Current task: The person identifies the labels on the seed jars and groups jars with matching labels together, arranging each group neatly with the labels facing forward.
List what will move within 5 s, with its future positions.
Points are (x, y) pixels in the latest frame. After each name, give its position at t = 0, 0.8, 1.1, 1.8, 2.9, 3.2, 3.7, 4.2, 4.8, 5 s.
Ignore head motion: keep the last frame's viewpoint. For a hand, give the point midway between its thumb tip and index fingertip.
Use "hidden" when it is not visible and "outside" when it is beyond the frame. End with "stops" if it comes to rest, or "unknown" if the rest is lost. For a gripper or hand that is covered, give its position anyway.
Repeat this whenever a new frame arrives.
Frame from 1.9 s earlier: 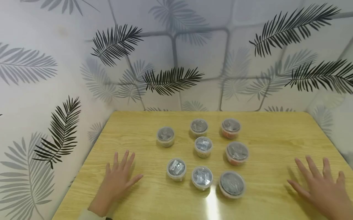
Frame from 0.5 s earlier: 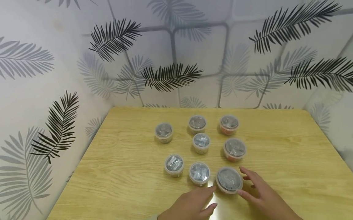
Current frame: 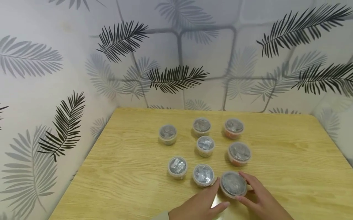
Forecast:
round seed jar with orange label: (233, 185) (238, 182) (241, 177) (238, 173) (231, 175) (231, 172) stops
left hand: (221, 183) (226, 178) (227, 176) (222, 167) (219, 163) (216, 162) (215, 162) (219, 164) (215, 163) (213, 161)
right hand: (234, 178) (239, 175) (245, 172) (244, 167) (235, 166) stops

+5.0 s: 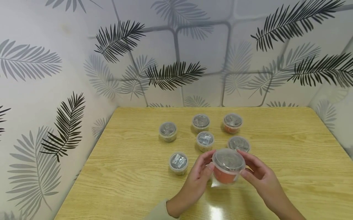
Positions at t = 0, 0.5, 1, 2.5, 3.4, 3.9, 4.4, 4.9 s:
left hand: (212, 154) (214, 155) (218, 158) (217, 157) (212, 154) (212, 155) (216, 157) (212, 155)

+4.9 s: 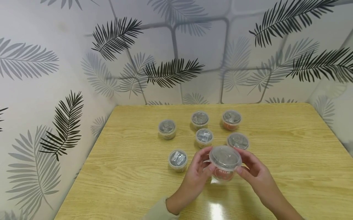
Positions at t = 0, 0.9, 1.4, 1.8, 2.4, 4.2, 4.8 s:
round seed jar with orange label: (224, 163) (225, 165) (238, 163) (253, 161) (274, 158) (309, 157) (302, 159)
left hand: (211, 152) (215, 155) (228, 155) (241, 154) (263, 151) (290, 147) (257, 137)
right hand: (232, 154) (230, 156) (243, 155) (256, 152) (276, 151) unknown

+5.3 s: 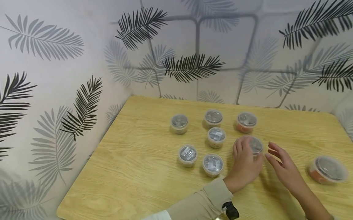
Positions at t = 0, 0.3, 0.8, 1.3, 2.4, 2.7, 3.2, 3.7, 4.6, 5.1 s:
round seed jar with orange label: (253, 147) (251, 147) (250, 146) (257, 146) (262, 144) (263, 144) (263, 144) (265, 147) (280, 156) (284, 163)
left hand: (251, 143) (243, 142) (240, 140) (247, 140) (249, 136) (249, 137) (251, 137) (255, 141) (269, 150) (273, 156)
right hand: (261, 145) (256, 145) (254, 143) (261, 141) (269, 139) (269, 140) (267, 141) (269, 144) (284, 153) (287, 159)

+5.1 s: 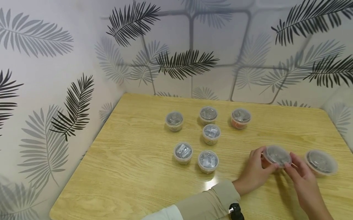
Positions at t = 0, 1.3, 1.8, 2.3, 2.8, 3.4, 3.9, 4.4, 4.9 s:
round seed jar with orange label: (276, 158) (288, 156) (292, 157) stops
left hand: (266, 151) (276, 152) (280, 152) (280, 151) (261, 125) (243, 111) (234, 110) (232, 115) (235, 114)
right hand: (279, 154) (291, 154) (298, 155) (303, 155) (285, 138) (259, 109) unknown

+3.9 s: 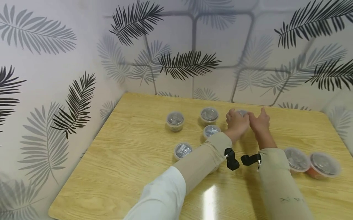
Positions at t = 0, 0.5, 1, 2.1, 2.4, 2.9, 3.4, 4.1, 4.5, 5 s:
round seed jar with orange label: (242, 117) (242, 118) (245, 119) (250, 116) (248, 119) (240, 123) (236, 125) (230, 128) (228, 128) (226, 130)
left hand: (235, 111) (233, 116) (236, 115) (235, 105) (234, 109) (228, 112) (223, 112) (218, 116) (215, 116) (219, 119)

